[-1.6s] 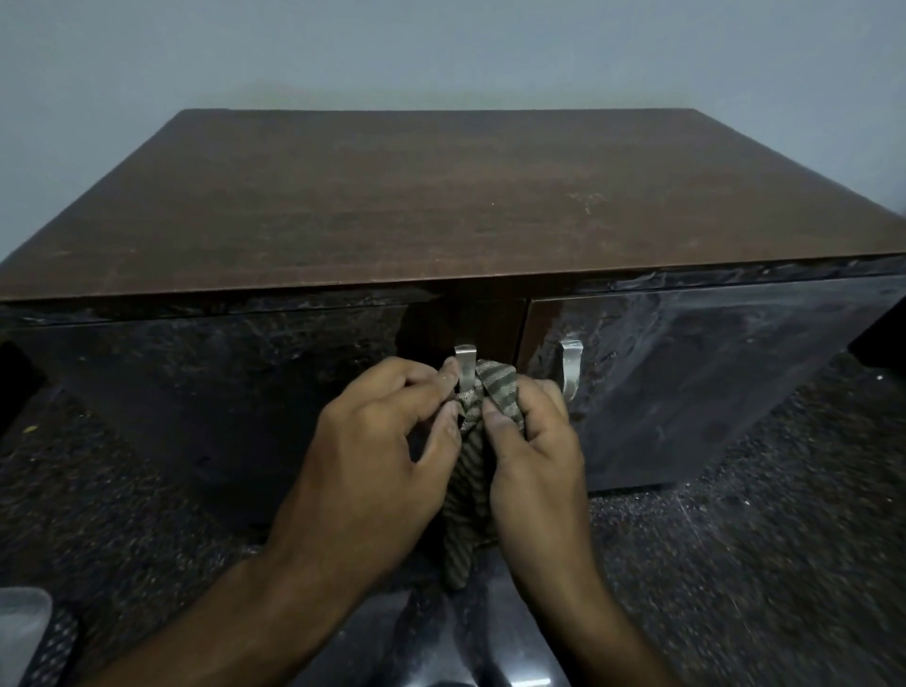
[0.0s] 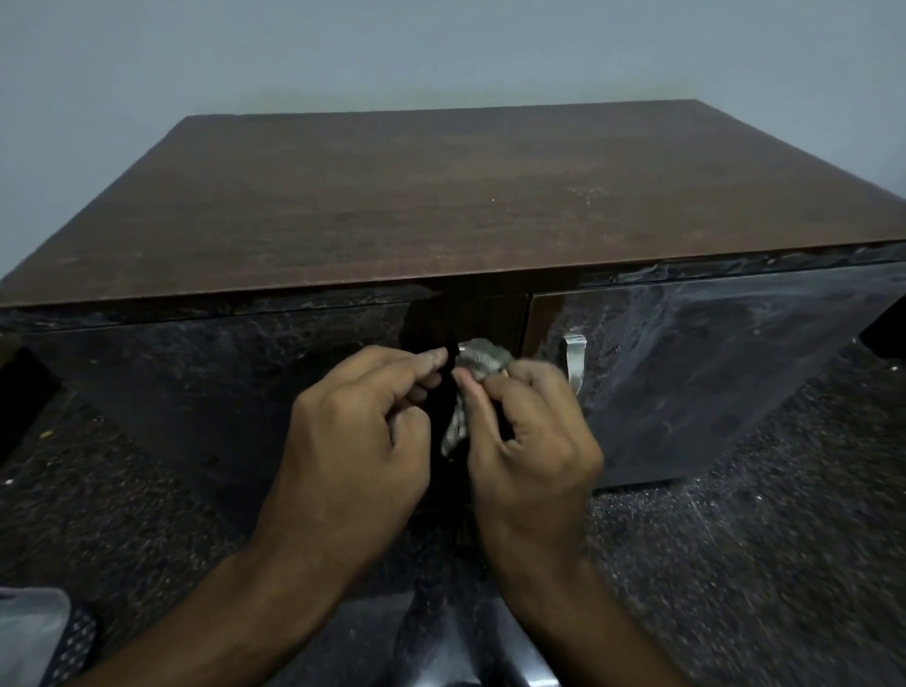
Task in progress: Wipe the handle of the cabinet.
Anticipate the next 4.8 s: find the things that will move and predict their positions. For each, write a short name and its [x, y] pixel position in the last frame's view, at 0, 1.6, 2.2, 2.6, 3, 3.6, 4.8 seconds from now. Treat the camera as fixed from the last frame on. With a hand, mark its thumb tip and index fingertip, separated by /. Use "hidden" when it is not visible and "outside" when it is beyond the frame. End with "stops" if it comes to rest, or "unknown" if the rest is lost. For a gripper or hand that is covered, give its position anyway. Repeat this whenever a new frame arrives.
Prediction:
striped cloth: [474, 375] [465, 429] [462, 481] [475, 457] [478, 464] [472, 394] [474, 436]
left hand: [408, 403]/[446, 349] [366, 407]/[412, 356] [397, 424]/[435, 374] [416, 426]/[440, 358] [424, 431]/[444, 353] [424, 442]/[448, 359] [418, 436]/[451, 371]
right hand: [476, 377]/[484, 385] [371, 456]/[391, 421] [487, 420]/[472, 421] [480, 425]/[449, 390] [480, 421]/[449, 399] [452, 415]/[463, 384] [505, 422]/[506, 417]

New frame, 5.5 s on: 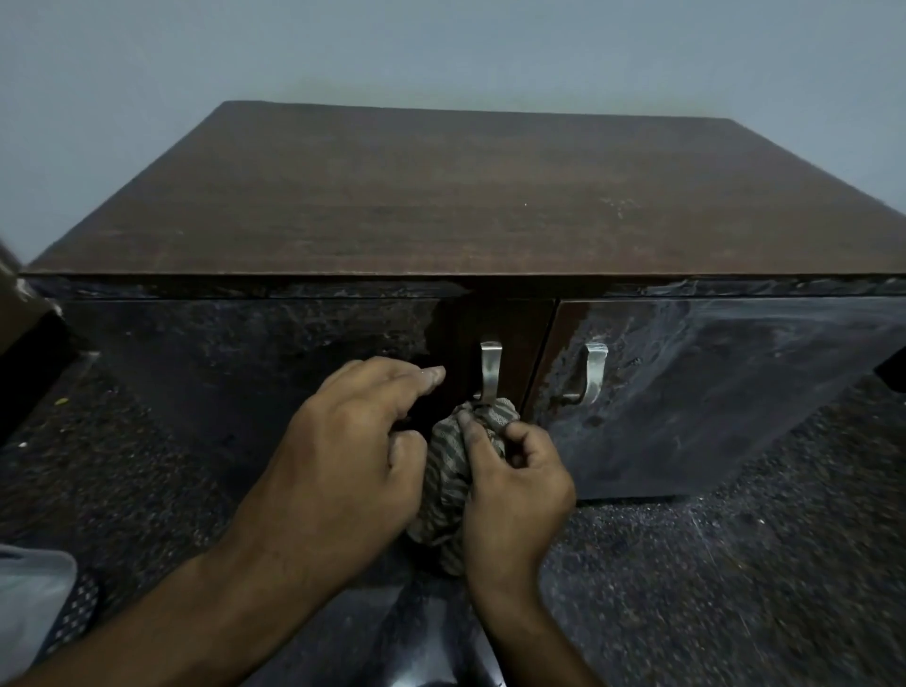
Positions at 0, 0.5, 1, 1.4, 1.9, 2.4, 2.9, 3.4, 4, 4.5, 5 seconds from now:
striped cloth: [452, 465] [489, 402] [484, 392] [495, 380] [487, 412] [495, 415] [492, 427] [531, 457] [550, 413] [572, 391] [572, 404]
left hand: [403, 430]/[440, 369] [416, 431]/[449, 366] [440, 425]/[463, 351] [471, 383]/[478, 346] [465, 375]/[473, 351] [461, 392]/[466, 361] [485, 414]/[485, 369] [489, 414]/[501, 379] [547, 390]/[558, 341] [549, 395]/[553, 340] [533, 393]/[546, 352]
right hand: [467, 416]/[481, 431] [475, 394]/[485, 389] [479, 393]/[483, 375] [487, 382]/[501, 355] [487, 411]/[500, 390] [484, 414]/[507, 405] [519, 396]/[499, 373] [587, 389]/[597, 363] [618, 352]/[610, 336] [635, 350]/[627, 324] [633, 359]/[632, 335]

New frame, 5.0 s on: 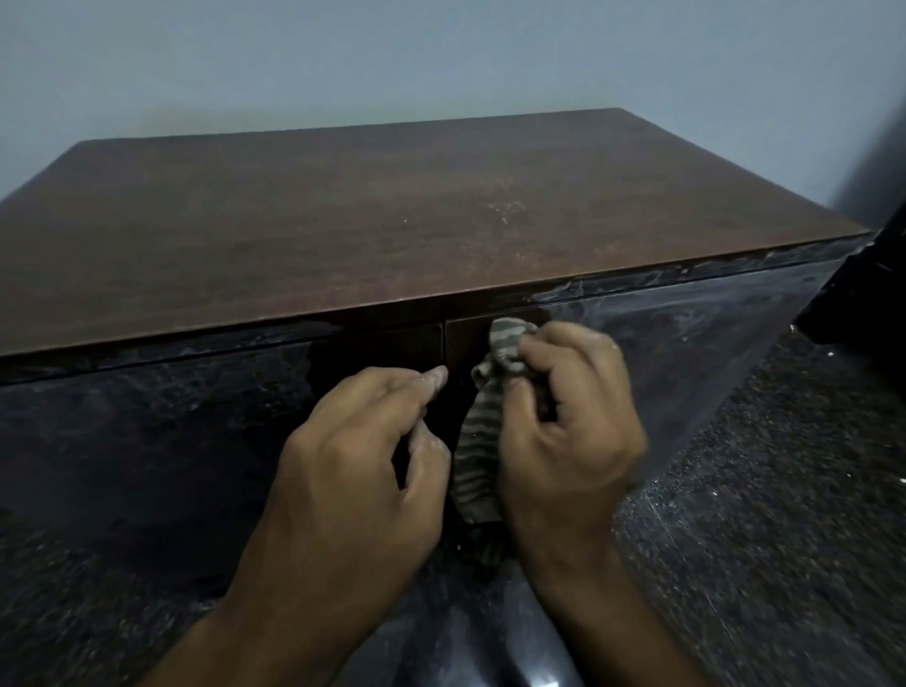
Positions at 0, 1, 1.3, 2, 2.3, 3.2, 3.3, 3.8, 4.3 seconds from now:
striped cloth: [483, 425] [481, 461] [481, 437] [502, 446] [513, 440] [506, 444] [508, 451] [516, 450] [502, 456]
left hand: [429, 426]/[442, 377] [453, 461]/[465, 394] [466, 464]/[485, 398] [503, 469]/[514, 388] [499, 462]/[512, 381] [490, 454]/[507, 374] [494, 461]/[513, 382] [493, 475]/[508, 386] [478, 468]/[496, 383]
right hand: [539, 367]/[532, 344] [521, 429]/[527, 407] [509, 387]/[502, 368] [521, 379]/[528, 367] [541, 382]/[552, 371] [529, 374]/[534, 362] [528, 394]/[531, 377] [537, 383]/[544, 389] [533, 387]/[523, 363]

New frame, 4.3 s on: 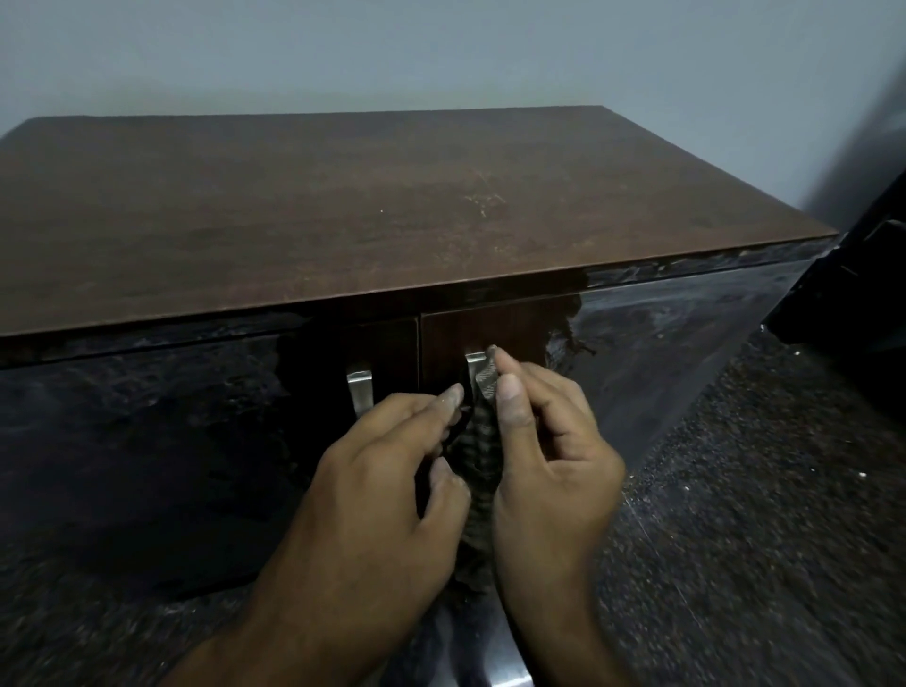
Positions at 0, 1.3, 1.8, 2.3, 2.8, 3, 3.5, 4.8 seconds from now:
striped cloth: [478, 453] [468, 458] [452, 463] [459, 464] [468, 478] [452, 481] [435, 475] [450, 474]
left hand: [455, 465]/[474, 379] [440, 468]/[450, 369] [435, 466]/[447, 357] [439, 467]/[454, 365] [437, 466]/[451, 359] [432, 455]/[447, 359] [414, 472]/[440, 365] [434, 480]/[460, 378]
right hand: [511, 383]/[501, 359] [484, 386]/[491, 352] [465, 419]/[491, 403] [486, 429]/[491, 433] [506, 425]/[506, 409] [479, 439]/[480, 440] [455, 450]/[454, 451] [470, 432]/[481, 433]

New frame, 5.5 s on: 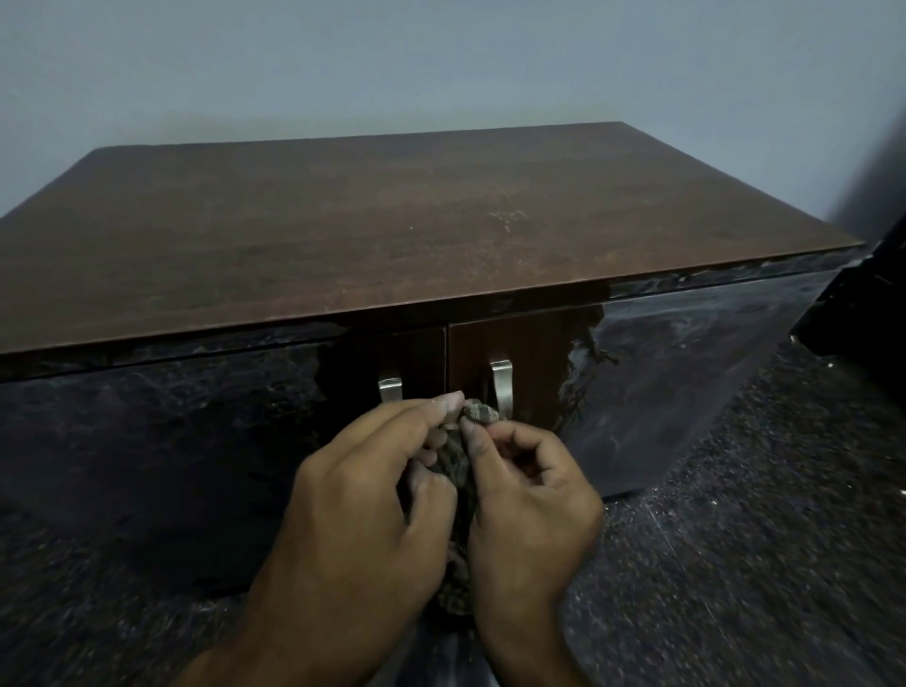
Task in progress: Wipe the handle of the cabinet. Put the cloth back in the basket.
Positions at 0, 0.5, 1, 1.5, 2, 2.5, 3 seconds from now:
striped cloth: [457, 475] [476, 499] [513, 502] [516, 507] [504, 484] [390, 533] outside
left hand: [438, 469]/[469, 392] [444, 487]/[466, 467] [520, 461]/[512, 453] [493, 483]/[491, 486] [473, 487]/[486, 485] [356, 543]/[381, 525] outside
right hand: [472, 424]/[484, 427] [489, 409]/[507, 418] [571, 466]/[545, 489] [576, 458]/[486, 474] [530, 452]/[500, 455] [381, 504]/[362, 496] outside

